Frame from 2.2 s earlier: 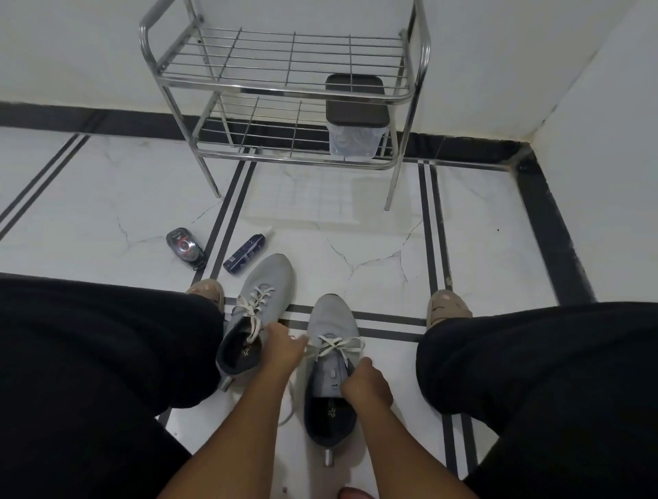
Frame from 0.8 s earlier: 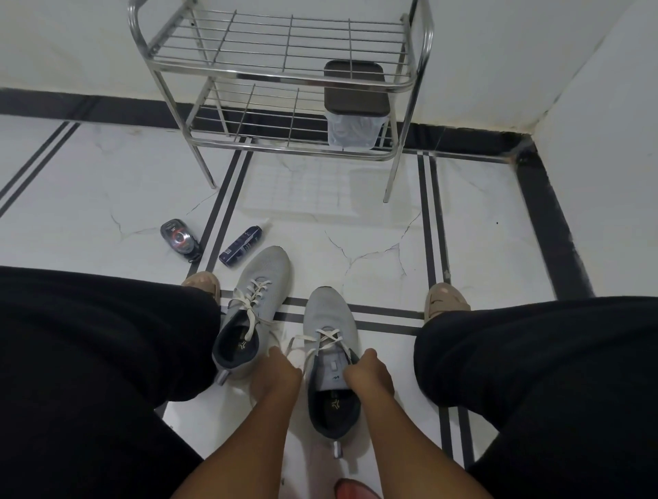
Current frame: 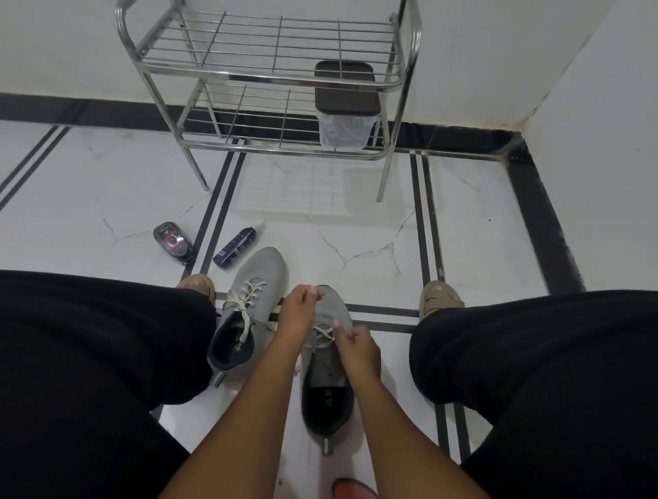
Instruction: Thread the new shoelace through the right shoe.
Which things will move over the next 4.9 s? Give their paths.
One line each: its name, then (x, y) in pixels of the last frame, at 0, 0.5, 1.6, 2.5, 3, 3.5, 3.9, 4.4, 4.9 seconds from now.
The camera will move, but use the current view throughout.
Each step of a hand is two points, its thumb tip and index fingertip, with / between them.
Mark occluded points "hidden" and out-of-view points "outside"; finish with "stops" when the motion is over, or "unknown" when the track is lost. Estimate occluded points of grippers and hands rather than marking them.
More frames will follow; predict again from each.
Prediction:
white shoelace: (322, 331) (327, 320) (329, 320) (325, 327) (325, 332) (328, 337) (329, 337) (329, 337) (335, 339)
left hand: (311, 287)/(322, 294) (324, 306)/(329, 322) (335, 301)/(342, 307) (325, 307)/(326, 313) (327, 342)/(326, 351) (320, 347)/(324, 356) (322, 347)/(325, 355) (327, 345)/(330, 352) (329, 344)/(331, 348)
right hand: (336, 320)/(343, 339) (340, 288)/(334, 292) (334, 286)/(337, 286) (342, 301)/(338, 302) (333, 356)/(335, 359) (350, 360)/(343, 359) (349, 357)/(341, 359) (347, 356)/(340, 357) (343, 350)/(340, 356)

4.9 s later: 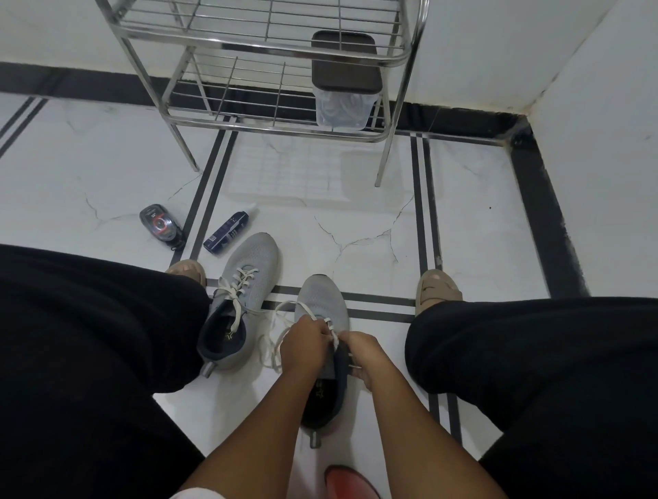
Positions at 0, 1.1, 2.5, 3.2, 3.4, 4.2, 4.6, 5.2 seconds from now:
white shoelace: (329, 329) (324, 334) (318, 326) (321, 328) (320, 328) (312, 323) (314, 329) (312, 333)
left hand: (324, 335)/(326, 338) (292, 372)/(283, 360) (290, 331)/(286, 334) (319, 335)/(297, 337) (305, 347)/(301, 343) (298, 349)/(306, 345) (296, 344)/(300, 347) (226, 275)/(234, 276)
right hand: (337, 341)/(334, 346) (448, 267)/(445, 266) (364, 348)/(362, 344) (366, 294)/(368, 290) (349, 294)/(341, 282) (313, 343)/(307, 343) (324, 338)/(323, 330) (348, 382)/(351, 379)

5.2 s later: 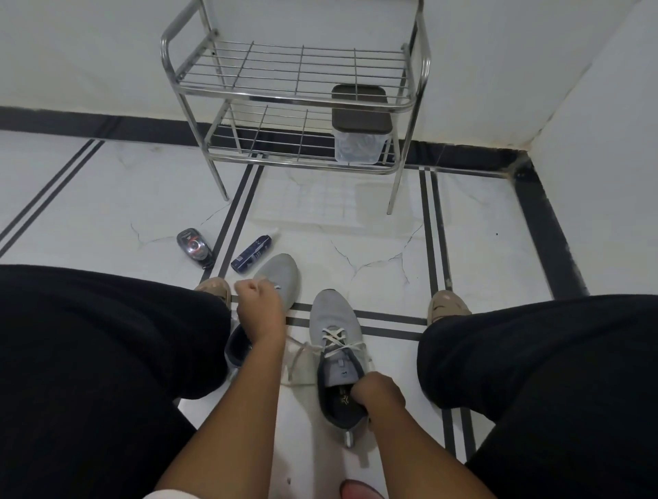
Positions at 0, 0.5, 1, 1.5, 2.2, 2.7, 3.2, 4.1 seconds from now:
white shoelace: (331, 341) (331, 332) (333, 335) (331, 341) (334, 337) (330, 338) (338, 329) (336, 334)
left hand: (257, 285)/(263, 287) (277, 330)/(287, 327) (304, 338)/(299, 348) (308, 346)/(307, 349) (341, 312)/(344, 323) (287, 346)/(282, 347) (341, 304)/(347, 310) (334, 347)/(336, 353)
right hand: (363, 392)/(366, 392) (349, 359)/(355, 361) (356, 360)/(362, 360) (358, 361)/(361, 359) (348, 299)/(344, 300) (401, 274)/(398, 272) (351, 300)/(356, 300) (358, 358)/(349, 353)

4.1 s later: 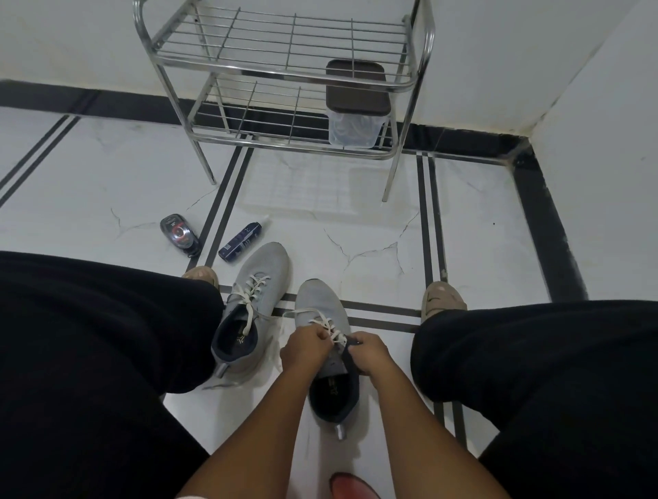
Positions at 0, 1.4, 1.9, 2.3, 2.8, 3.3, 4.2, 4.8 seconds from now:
left hand: (326, 340)/(328, 347) (298, 363)/(286, 342) (307, 352)/(294, 352) (291, 351)/(286, 352) (284, 347)/(288, 351) (306, 348)/(302, 346) (295, 352)/(300, 353) (291, 348)/(292, 352)
right hand: (350, 352)/(341, 346) (351, 350)/(346, 350) (376, 299)/(371, 299) unknown

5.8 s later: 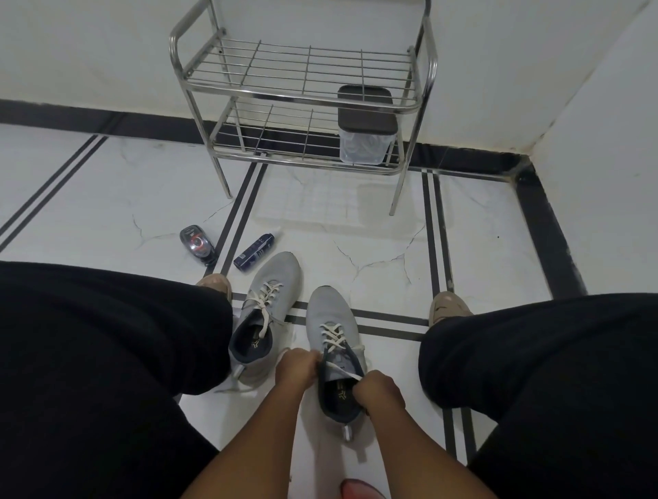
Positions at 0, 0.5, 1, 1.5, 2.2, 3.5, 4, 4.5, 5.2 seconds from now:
grey sneaker: (336, 358) (339, 352) (339, 349) (344, 346) (340, 349) stops
white shoelace: (333, 340) (336, 335) (336, 334) (342, 329) (337, 331) (329, 331) (330, 326) (333, 327) (338, 326)
left hand: (316, 355)/(318, 359) (242, 301)/(250, 298) (298, 347)/(299, 355) (315, 341)/(311, 347) (311, 332)/(321, 323) (330, 300)/(327, 305) (344, 276)/(341, 283) (324, 267)/(315, 283) (336, 304)/(343, 304)
right hand: (362, 391)/(363, 392) (357, 391)/(361, 397) (364, 355)/(361, 358) (363, 352)/(363, 356) (359, 354)/(357, 357) (344, 334)/(349, 333) (324, 301)/(319, 295) (338, 299)/(332, 294) (348, 307)/(350, 309)

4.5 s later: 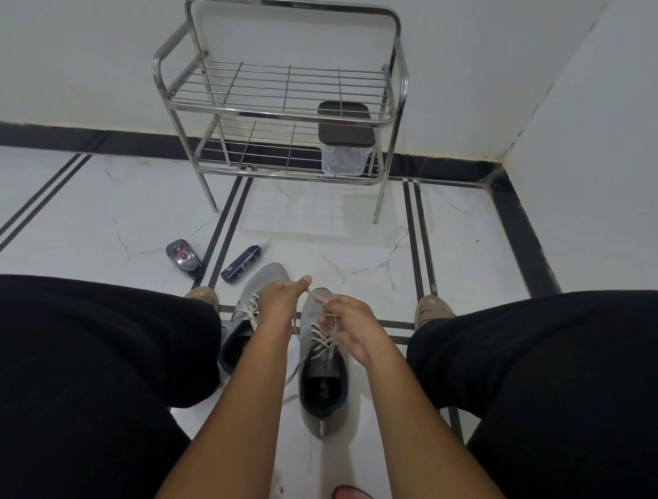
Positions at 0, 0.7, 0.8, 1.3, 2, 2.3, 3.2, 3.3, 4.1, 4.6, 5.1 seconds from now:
left hand: (308, 275)/(300, 291) (322, 311)/(329, 310) (328, 319)/(332, 323) (322, 321)/(320, 334) (326, 353)/(326, 359) (329, 358)/(327, 353) unknown
right hand: (323, 305)/(316, 301) (334, 313)/(336, 315) (343, 314)/(337, 313) (347, 334)/(348, 338) (349, 373)/(336, 363) (349, 371)/(337, 361) (347, 360)/(345, 355) (350, 359)/(348, 356) (344, 353)/(341, 361) (365, 364)/(364, 366) (345, 359)/(344, 365)

